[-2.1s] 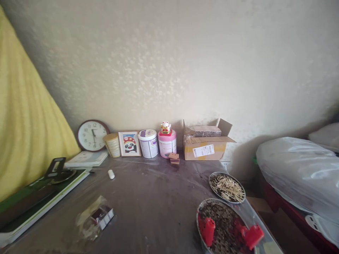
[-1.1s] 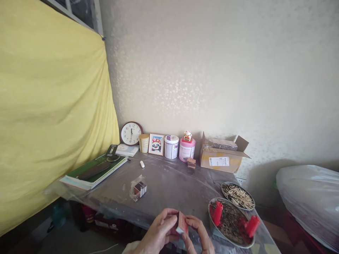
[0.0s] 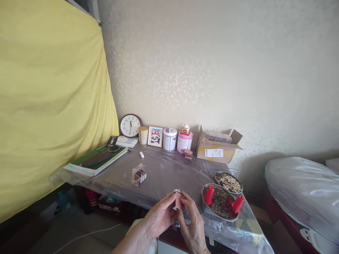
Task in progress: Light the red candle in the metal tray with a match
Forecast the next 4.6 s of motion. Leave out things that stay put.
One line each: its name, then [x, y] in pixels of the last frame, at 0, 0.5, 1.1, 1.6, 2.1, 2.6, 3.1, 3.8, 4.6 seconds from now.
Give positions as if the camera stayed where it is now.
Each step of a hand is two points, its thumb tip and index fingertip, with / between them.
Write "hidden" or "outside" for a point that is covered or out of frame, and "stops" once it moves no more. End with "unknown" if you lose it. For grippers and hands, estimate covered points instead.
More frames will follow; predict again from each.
small reddish matchbox: [178, 200] [176, 202] [173, 215] [173, 217] [174, 219] [173, 213] [171, 208] [171, 210] [174, 207]
wooden match: hidden hidden hidden hidden hidden [183, 208] [186, 205] [186, 203] [190, 204]
left hand: [176, 194]/[180, 191] [175, 195]/[180, 194] [177, 204]/[181, 208] [177, 205]/[183, 209] [180, 210]/[182, 216] [175, 204]/[182, 203] [173, 200]/[179, 198] [173, 199]/[175, 203] [179, 200]/[178, 204]
right hand: [181, 209]/[180, 201] [181, 208]/[179, 204] [182, 210]/[177, 213] [182, 212]/[177, 215] [183, 216]/[181, 219] [188, 210]/[185, 210] [187, 205]/[186, 209] [186, 207]/[184, 205] [175, 216]/[175, 221]

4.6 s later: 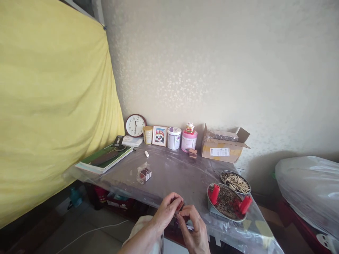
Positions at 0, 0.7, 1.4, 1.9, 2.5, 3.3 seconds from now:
small reddish matchbox: [179, 206] [185, 204] [187, 201] [182, 199] [182, 199] [179, 197]
wooden match: [195, 203] [198, 203] [194, 201] [202, 205] [196, 200] [206, 196]
left hand: [184, 199]/[183, 203] [187, 203]/[187, 199] [186, 200]/[187, 197] [181, 197]/[183, 197] [180, 199]/[181, 198] [177, 195]/[179, 196]
right hand: [180, 215]/[180, 219] [198, 204]/[199, 202] [197, 206]/[196, 204] [202, 210]/[199, 207] [199, 206]/[197, 206] [212, 203]/[211, 205]

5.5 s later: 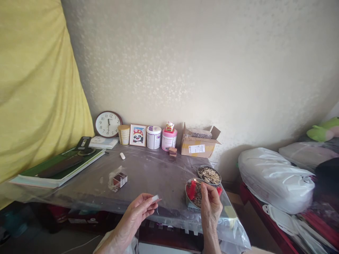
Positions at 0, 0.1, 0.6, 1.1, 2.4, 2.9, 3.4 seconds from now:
small reddish matchbox: [154, 200] [154, 200] [154, 200] [155, 200] [156, 198] [157, 202] [159, 212]
wooden match: [198, 182] [198, 182] [201, 182] [241, 180] [215, 177] hidden hidden
left hand: [152, 196]/[153, 198] [152, 196]/[153, 198] [151, 197]/[154, 199] [153, 196]/[154, 199] [154, 195]/[155, 198] [155, 198]/[155, 202] [161, 214]/[161, 212]
right hand: [203, 185]/[202, 185] [203, 185]/[202, 185] [207, 186]/[207, 186] [247, 185]/[244, 188] [216, 176]/[217, 179] [221, 187]/[215, 187] [159, 219]/[158, 212]

